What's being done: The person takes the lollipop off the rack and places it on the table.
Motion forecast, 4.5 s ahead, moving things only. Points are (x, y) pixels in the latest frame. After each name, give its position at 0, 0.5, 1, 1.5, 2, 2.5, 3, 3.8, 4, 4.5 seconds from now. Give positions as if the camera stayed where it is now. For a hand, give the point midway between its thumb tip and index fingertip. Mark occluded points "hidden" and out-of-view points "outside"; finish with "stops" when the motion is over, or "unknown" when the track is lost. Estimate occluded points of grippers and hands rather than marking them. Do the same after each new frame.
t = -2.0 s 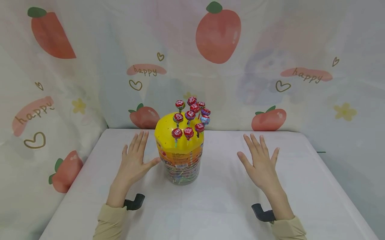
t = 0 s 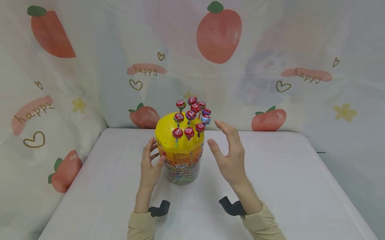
dark red lollipop with yellow stick: (200, 129) (200, 129) (199, 128) (213, 121) (225, 134) (223, 137) (216, 142) (210, 155) stops
right hand: (218, 131) (208, 130) (205, 128) (220, 121) (232, 133) (230, 136) (222, 142) (219, 152) (219, 154) (222, 152)

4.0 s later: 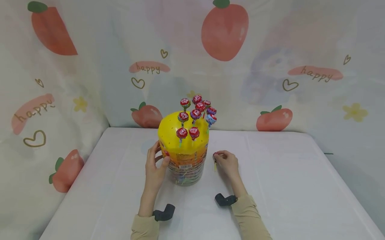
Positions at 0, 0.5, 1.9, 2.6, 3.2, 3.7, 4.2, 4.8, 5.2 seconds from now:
blue lollipop with green stick: (211, 120) (211, 120) (211, 120) (211, 120) (210, 119) (210, 119) (218, 119) (223, 139) (221, 142)
right hand: (222, 154) (226, 152) (241, 137) (226, 127) (217, 121) (216, 119) (224, 118) (229, 138) (228, 141)

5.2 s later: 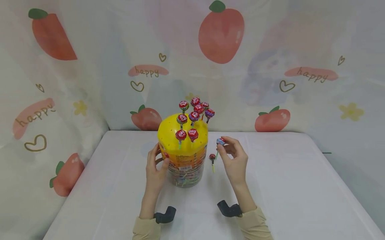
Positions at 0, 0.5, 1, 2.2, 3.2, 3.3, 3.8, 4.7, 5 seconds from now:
blue lollipop with green stick: (220, 143) (222, 146) (222, 152) (219, 158) stops
right hand: (226, 142) (228, 144) (228, 149) (227, 155) (231, 150) (231, 150) (230, 143) (203, 139) (200, 135)

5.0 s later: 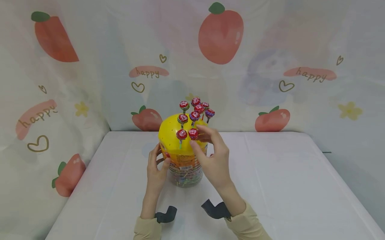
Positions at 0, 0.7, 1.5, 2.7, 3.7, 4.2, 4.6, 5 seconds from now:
red lollipop with yellow stick: (194, 134) (194, 132) (213, 135) (226, 144) (228, 151) (226, 155) stops
right hand: (200, 135) (200, 132) (220, 134) (232, 143) (234, 149) (234, 153) stops

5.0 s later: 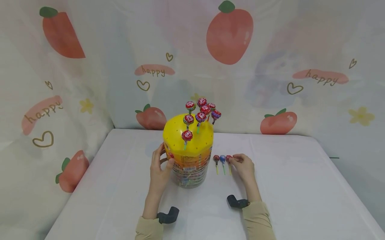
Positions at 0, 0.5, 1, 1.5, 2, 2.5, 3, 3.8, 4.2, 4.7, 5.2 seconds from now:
purple and red lollipop: (216, 115) (216, 115) (216, 115) (216, 115) (216, 115) (216, 115) (216, 115) (226, 128) (231, 140) (234, 145) (237, 151)
right hand: (238, 158) (242, 156) (245, 150) (239, 138) (232, 128) (224, 117) (221, 115) (231, 128) (236, 139) (239, 144) (243, 150)

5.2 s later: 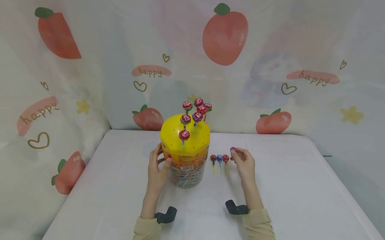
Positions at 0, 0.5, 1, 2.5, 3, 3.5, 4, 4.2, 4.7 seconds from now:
purple and red lollipop: (233, 151) (234, 155) (234, 158) stops
right hand: (239, 149) (240, 154) (240, 156) (246, 154) (245, 147) (230, 148) (213, 148) (205, 145) (192, 138)

